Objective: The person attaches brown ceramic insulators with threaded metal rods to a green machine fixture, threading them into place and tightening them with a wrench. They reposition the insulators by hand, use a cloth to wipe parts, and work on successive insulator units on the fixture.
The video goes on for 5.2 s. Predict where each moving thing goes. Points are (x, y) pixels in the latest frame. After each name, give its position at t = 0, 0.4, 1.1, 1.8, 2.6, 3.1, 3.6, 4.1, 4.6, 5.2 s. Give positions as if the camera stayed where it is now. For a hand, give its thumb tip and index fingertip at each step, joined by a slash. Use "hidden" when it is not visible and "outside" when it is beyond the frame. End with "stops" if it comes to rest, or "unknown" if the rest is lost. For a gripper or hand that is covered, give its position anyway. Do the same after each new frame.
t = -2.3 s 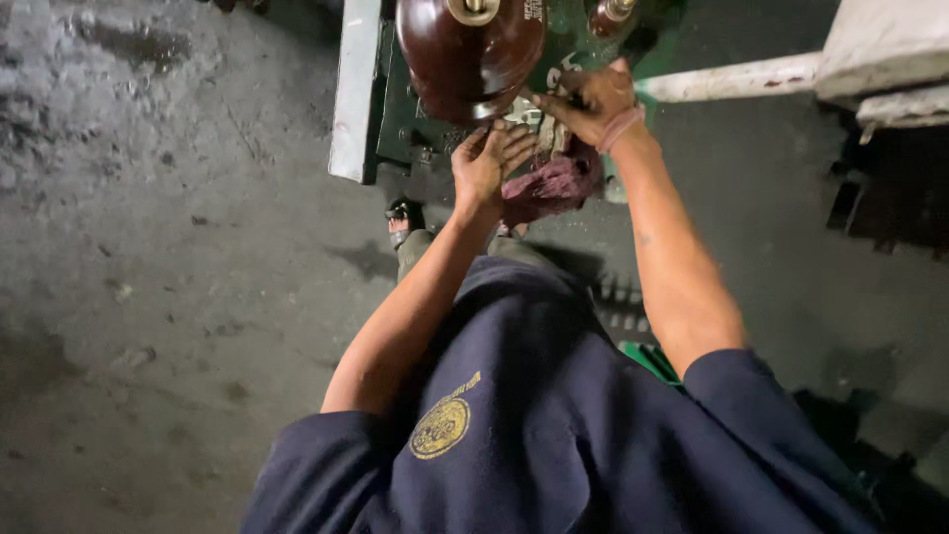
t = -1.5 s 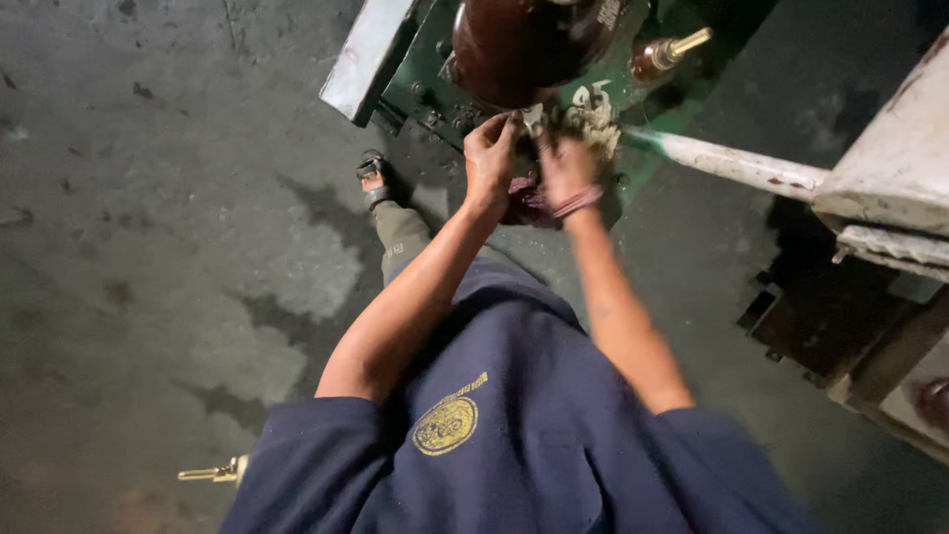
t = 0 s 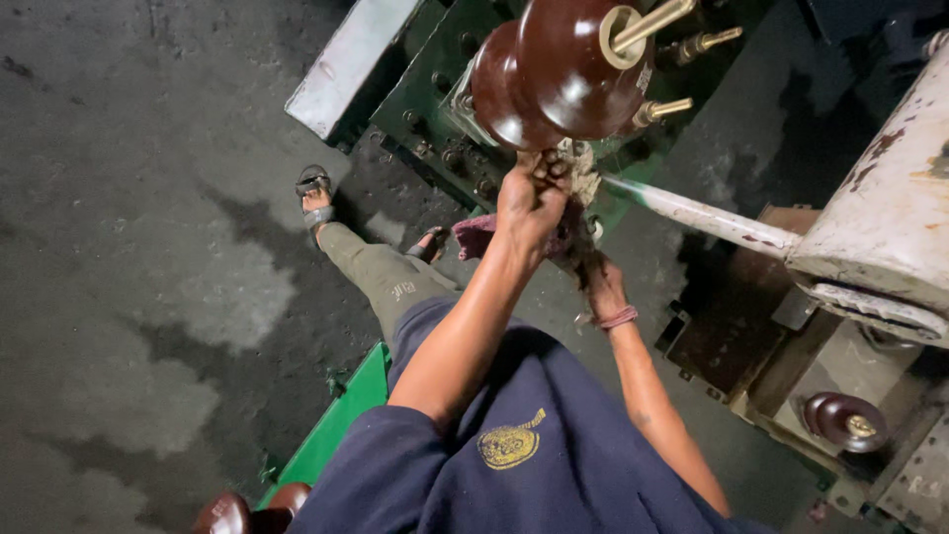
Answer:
steel open-ended wrench: (590, 267) (578, 194) (583, 146) (577, 146) (526, 247) (522, 255) (510, 238) (518, 230) (512, 230) (509, 226)
left hand: (532, 141)/(542, 145) (504, 152)/(532, 165) (536, 157)/(542, 151) (531, 157)/(533, 149) (510, 198)/(510, 185) (463, 131)/(486, 115) (470, 136)/(484, 117) (477, 140)/(490, 117) (467, 108)/(487, 104) (459, 138)/(460, 119)
right hand: (587, 253)/(578, 263) (566, 187)/(570, 199) (554, 143)/(551, 121) (546, 147)/(544, 126) (514, 213)/(501, 206) (528, 234)/(515, 246) (514, 218)/(500, 236) (519, 213)/(506, 225) (513, 213)/(500, 230) (507, 205)/(495, 223)

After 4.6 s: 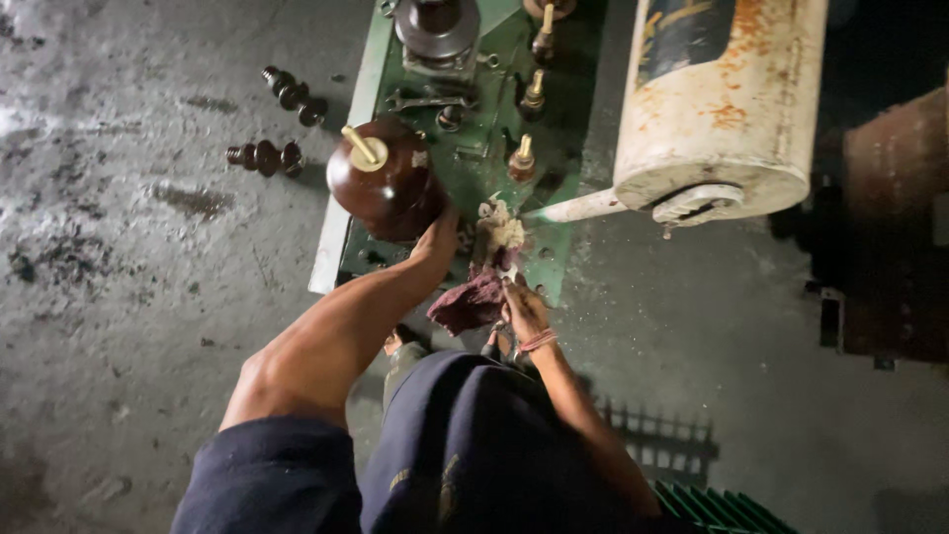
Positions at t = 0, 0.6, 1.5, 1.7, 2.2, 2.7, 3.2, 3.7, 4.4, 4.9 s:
left hand: (429, 224)/(446, 213) (440, 247)/(437, 233) (437, 251)/(437, 237) (435, 249)/(440, 232) (456, 246)/(457, 229) (463, 243)/(460, 224) (456, 260)/(457, 243) (448, 243)/(447, 228) (418, 241)/(415, 231) (417, 246)/(416, 232)
right hand: (506, 281)/(504, 299) (492, 277)/(492, 296) (492, 282)/(491, 301) (496, 281)/(492, 295) (504, 277)/(502, 294) (504, 272)/(502, 288) (506, 276)/(502, 284) (493, 274)/(488, 282) (483, 274)/(482, 301) (488, 278)/(486, 305)

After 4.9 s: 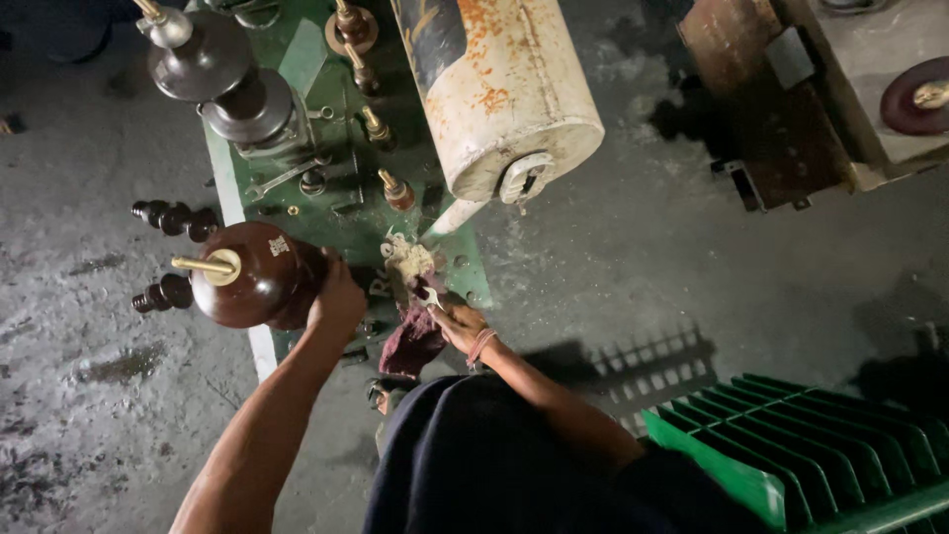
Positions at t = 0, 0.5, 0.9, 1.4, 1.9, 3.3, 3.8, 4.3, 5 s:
steel open-ended wrench: (448, 314) (457, 319) (466, 312) (466, 307) (468, 308) (457, 313) (451, 315) stops
left hand: (350, 308)/(343, 296) (381, 308)/(380, 291) (364, 290)/(375, 276) (381, 286)/(377, 276) (385, 291)/(375, 285) (363, 307)/(358, 299) stops
right hand: (427, 306)/(440, 329) (437, 312)/(444, 329) (448, 300)/(455, 315) (448, 296)/(452, 312) (449, 301)/(456, 321) (436, 305)/(445, 327) (432, 306)/(440, 327) (423, 303)/(438, 326) (421, 307)/(439, 331)

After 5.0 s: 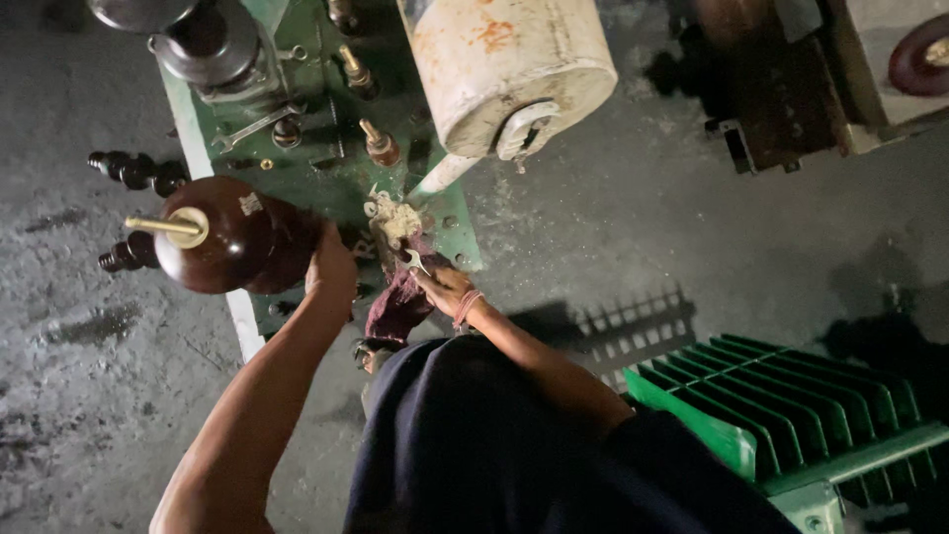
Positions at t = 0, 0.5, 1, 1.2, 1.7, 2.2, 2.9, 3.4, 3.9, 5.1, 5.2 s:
steel open-ended wrench: (432, 277) (440, 275) (457, 269) (445, 271) (455, 266) (462, 269) (415, 220) (393, 197) (399, 226) (389, 257) (401, 241)
left hand: (342, 267)/(335, 258) (363, 261)/(357, 246) (370, 261)/(362, 259) (358, 238)/(347, 217) (325, 250)/(343, 209) (359, 248)/(357, 217) (346, 254)/(334, 249) (347, 240)/(341, 241) (348, 242)/(347, 247) (348, 245)/(347, 247) (345, 244)/(340, 250)
right hand: (407, 269)/(426, 293) (418, 266)/(428, 288) (433, 258)/(443, 279) (425, 261)/(434, 276) (440, 245)/(442, 271) (441, 243)/(446, 269) (392, 216)/(401, 211) (371, 217)/(391, 207) (358, 230)/(389, 236) (354, 235)/(383, 246) (361, 234)/(392, 243)

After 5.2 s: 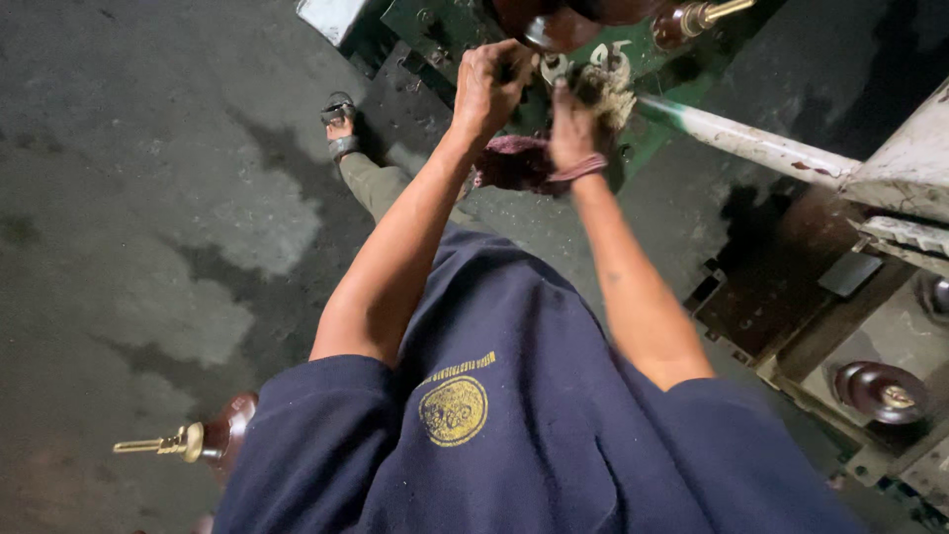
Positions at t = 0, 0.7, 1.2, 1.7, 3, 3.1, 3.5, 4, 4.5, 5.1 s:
steel open-ended wrench: (564, 107) (548, 106) (592, 76) (543, 105) (533, 118) (545, 131) (512, 200) (550, 151) (583, 131) (525, 104)
left hand: (539, 50)/(528, 48) (535, 51)/(524, 43) (542, 46)/(527, 43) (536, 55)/(523, 49) (506, 66)/(495, 58) (462, 63)/(468, 41) outside (512, 47)/(545, 41) (512, 40)/(559, 51) (520, 33)/(557, 26)
right hand: (554, 59)/(547, 95) (559, 54)/(545, 101) (547, 46)/(568, 86) (558, 55)/(544, 97) (528, 92)/(516, 131) (547, 112)/(528, 135) (500, 196)/(514, 176) (560, 136)/(546, 140) (541, 87)/(541, 108) (526, 64)/(521, 81)

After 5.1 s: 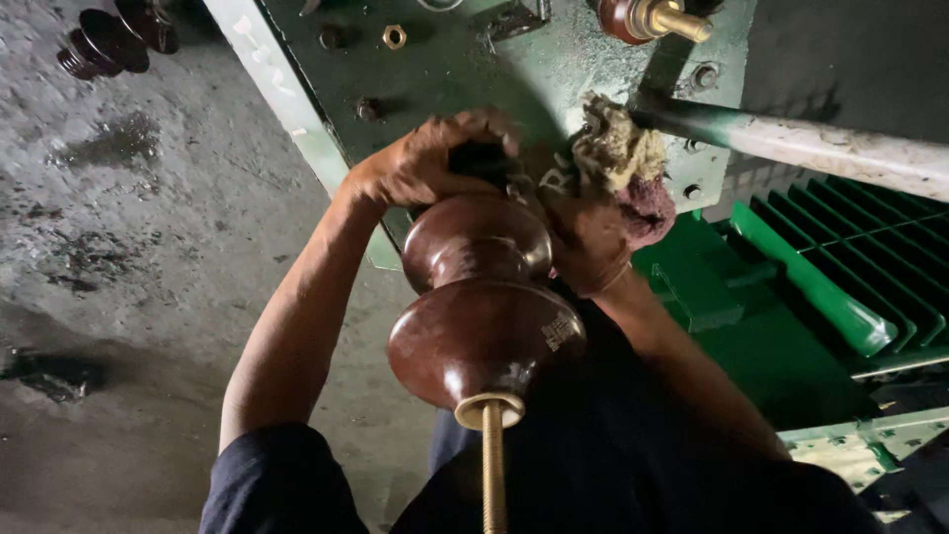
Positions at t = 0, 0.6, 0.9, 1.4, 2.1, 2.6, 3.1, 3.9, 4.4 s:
steel open-ended wrench: (552, 223) (608, 144) (604, 131) (615, 132) (638, 125) (623, 184) (639, 163) (612, 213) (627, 118)
left hand: (493, 192)/(512, 144) (490, 197)/(517, 156) (491, 189)/(517, 149) (496, 188)/(529, 152) (505, 183)/(537, 144) (500, 181)/(534, 143) (497, 180)/(534, 142) (504, 179)/(542, 145) (504, 174)/(525, 133)
right hand: (521, 200)/(530, 191) (537, 181)/(574, 169) (515, 190)/(539, 147) (537, 170)/(555, 143) (573, 169)/(601, 150) (561, 186)/(575, 170) (580, 180)/(603, 170) (572, 162)/(590, 144) (554, 155)/(604, 148)

